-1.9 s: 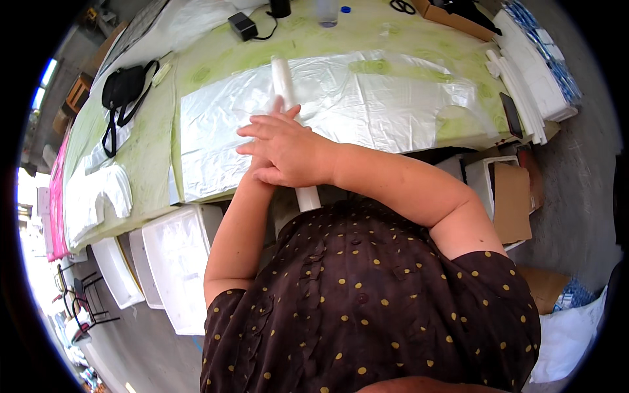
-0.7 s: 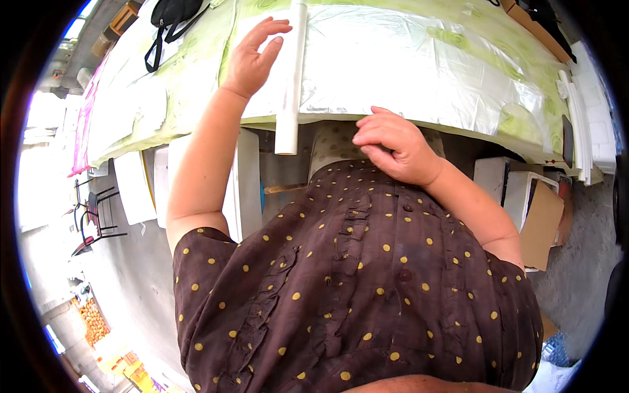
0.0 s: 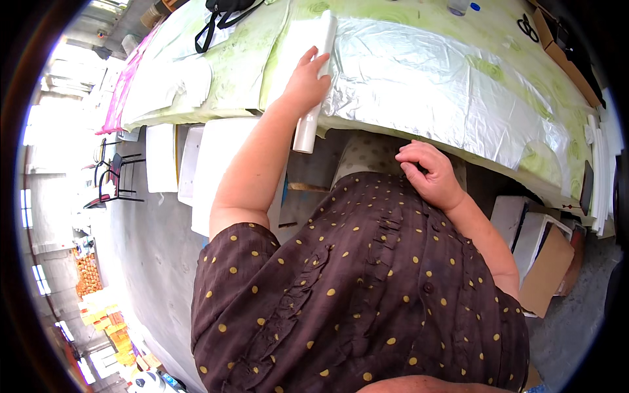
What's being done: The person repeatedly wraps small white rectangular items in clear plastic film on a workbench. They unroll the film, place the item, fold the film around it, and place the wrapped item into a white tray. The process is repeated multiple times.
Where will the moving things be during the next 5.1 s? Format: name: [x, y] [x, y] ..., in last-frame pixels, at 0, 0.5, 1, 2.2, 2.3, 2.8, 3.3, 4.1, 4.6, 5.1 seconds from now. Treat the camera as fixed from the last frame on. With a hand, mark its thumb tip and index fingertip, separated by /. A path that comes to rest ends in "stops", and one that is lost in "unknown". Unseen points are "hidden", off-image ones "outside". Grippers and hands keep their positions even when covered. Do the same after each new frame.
white foam tube: [316, 79] [271, 75] [347, 70] [425, 113] [426, 115] [467, 181] [465, 231] [462, 101] [497, 86] [497, 86]
clear plastic film sheet: [310, 69] [274, 65] [346, 62] [421, 104] [422, 106] [422, 100] [421, 94] [428, 121] [429, 115] [435, 114]
left hand: [323, 77]/[324, 57] [279, 80]/[260, 58] [342, 58]/[343, 36] [393, 34]/[388, 37] [395, 32]/[389, 36] [396, 38]/[390, 39] [409, 24]/[394, 8] [411, 137]/[442, 129] [413, 134]/[446, 115] [421, 124]/[409, 64]
right hand: [405, 166]/[401, 159] [409, 170]/[407, 164] [385, 161]/[392, 112] [442, 186]/[443, 148] [442, 186]/[443, 148] [471, 267]/[477, 224] [469, 307]/[477, 275] [504, 150]/[507, 124] [461, 156]/[462, 125] [440, 116]/[440, 111]

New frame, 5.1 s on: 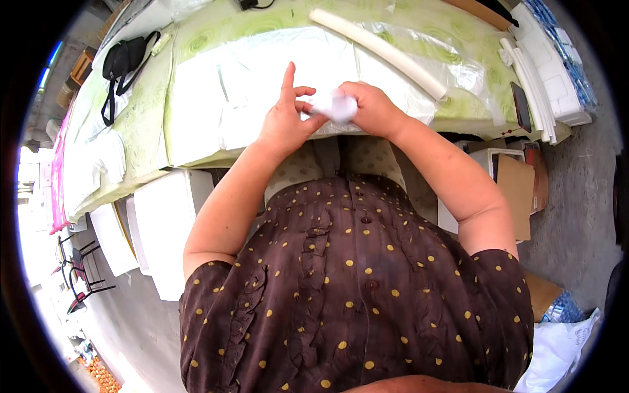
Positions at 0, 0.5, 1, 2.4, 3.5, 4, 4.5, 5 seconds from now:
clear plastic film sheet: [329, 104] [325, 86] [326, 107] [317, 98] [320, 156] [227, 170] [181, 247] [189, 248]
left hand: [319, 119]/[288, 67] [325, 105]/[317, 60] [324, 128]/[320, 86] [318, 105]/[315, 72] [307, 148]/[305, 136] [215, 183]/[216, 176] [161, 228]/[161, 225] [162, 222]/[161, 225]
right hand: [335, 104]/[335, 99] [326, 76]/[331, 82] [338, 108]/[339, 97] [330, 96]/[336, 91] [328, 144]/[327, 129] [318, 151]/[313, 137] [315, 161]/[307, 154] [328, 146]/[321, 138]

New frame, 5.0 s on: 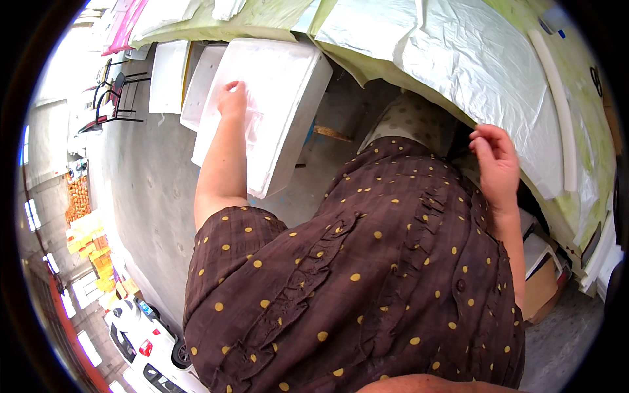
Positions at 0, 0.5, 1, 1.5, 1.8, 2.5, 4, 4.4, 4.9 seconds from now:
white foam tube: [560, 106] [554, 108] [517, 121] [538, 128] stops
clear plastic film sheet: [477, 59] [477, 59] [477, 59] [477, 59] [477, 59] [479, 84] [493, 85] [495, 75] [491, 63]
stack of clear plastic sheets: [477, 62] [477, 62] [477, 62] [477, 62] [477, 62] [480, 86] [498, 86] [500, 78] [496, 66]
left hand: [238, 83]/[235, 85] [352, 23]/[356, 5] [506, 155]/[525, 137] [540, 165]/[549, 155] [528, 67]/[535, 55] outside outside [423, 48]/[426, 20] outside
right hand: [477, 140]/[476, 128] [559, 182]/[568, 160] [500, 189]/[521, 170] [550, 180]/[558, 169] [550, 221]/[559, 215] [562, 144]/[567, 137] [575, 133]/[578, 127] [580, 143]/[585, 140] [566, 169]/[574, 164]

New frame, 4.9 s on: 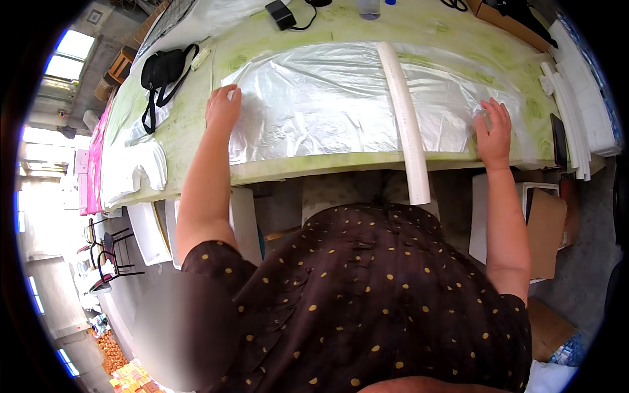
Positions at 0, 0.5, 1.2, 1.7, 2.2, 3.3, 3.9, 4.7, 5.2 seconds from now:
clear plastic film sheet: [349, 100] [336, 106] [367, 106] [369, 104] [376, 106] [378, 108] [376, 108] [383, 100] [386, 100]
stack of clear plastic sheets: [349, 103] [337, 109] [361, 103] stops
left hand: [238, 91]/[231, 86] [231, 86]/[226, 87] [255, 103]/[247, 86] [256, 102]/[247, 79] [334, 142]/[333, 119] [339, 131]/[338, 105] [446, 133]/[441, 125] [475, 104]/[461, 78] [388, 43]/[381, 32]
right hand: [479, 116]/[483, 103] [481, 122]/[484, 110] [469, 114]/[476, 102] [506, 123]/[510, 117] [460, 152]/[464, 135] [464, 128]/[469, 114] [474, 129]/[477, 117] [475, 105]/[486, 80] [490, 105]/[504, 89]

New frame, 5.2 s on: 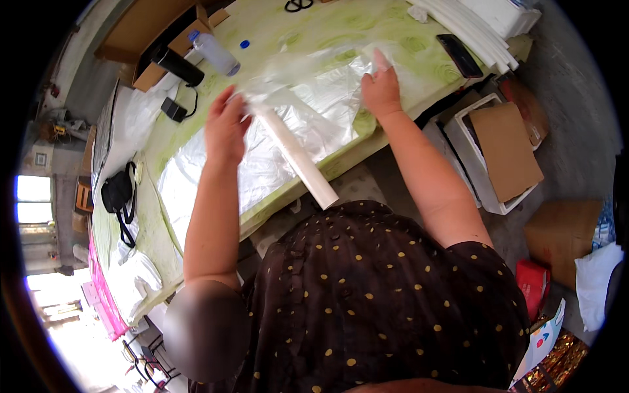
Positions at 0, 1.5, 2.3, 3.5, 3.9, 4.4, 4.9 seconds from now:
white foam tube: [290, 147] [276, 158] [251, 175] [245, 181] [240, 184] [222, 193] [182, 218]
clear plastic film sheet: [270, 138] [238, 165] [232, 164] [212, 183] [206, 191] [204, 189] [181, 207]
left hand: [239, 96]/[234, 88] [279, 152]/[273, 142] [266, 186]/[254, 161] [236, 185]/[223, 169] [245, 188]/[250, 169] [236, 202]/[227, 189] [191, 217]/[169, 210]
right hand: [367, 74]/[373, 50] [305, 178]/[295, 167] [252, 124]/[253, 107] [253, 190]/[230, 172] [259, 204]/[244, 196] [314, 199]/[303, 199] [314, 201]/[305, 200]

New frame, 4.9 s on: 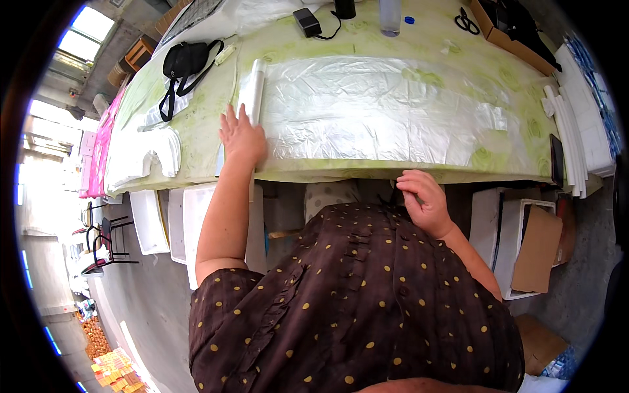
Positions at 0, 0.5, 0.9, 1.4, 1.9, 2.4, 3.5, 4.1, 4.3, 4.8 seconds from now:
white foam tube: [253, 120] [232, 121] [330, 121] [380, 137] [395, 144] [417, 169] [414, 140] [448, 108] stops
clear plastic film sheet: [253, 110] [232, 107] [327, 104] [376, 127] [388, 133] [385, 128] [388, 144] [389, 138] [389, 155] [388, 178]
left hand: [259, 126]/[240, 105] [235, 118]/[225, 106] [328, 104]/[319, 89] [369, 98]/[363, 77] [356, 74]/[353, 76] [356, 77]/[352, 79] [374, 173]/[399, 159] [374, 175]/[398, 162] [375, 172]/[395, 153] [376, 171]/[396, 143]
right hand: [407, 192]/[403, 186] [407, 190]/[402, 180] [342, 187]/[351, 136] [403, 198]/[397, 160] [424, 211]/[416, 172] [448, 247]/[446, 203] [463, 182]/[463, 156] [426, 171]/[421, 143] [402, 178]/[396, 148] [395, 198]/[383, 192]

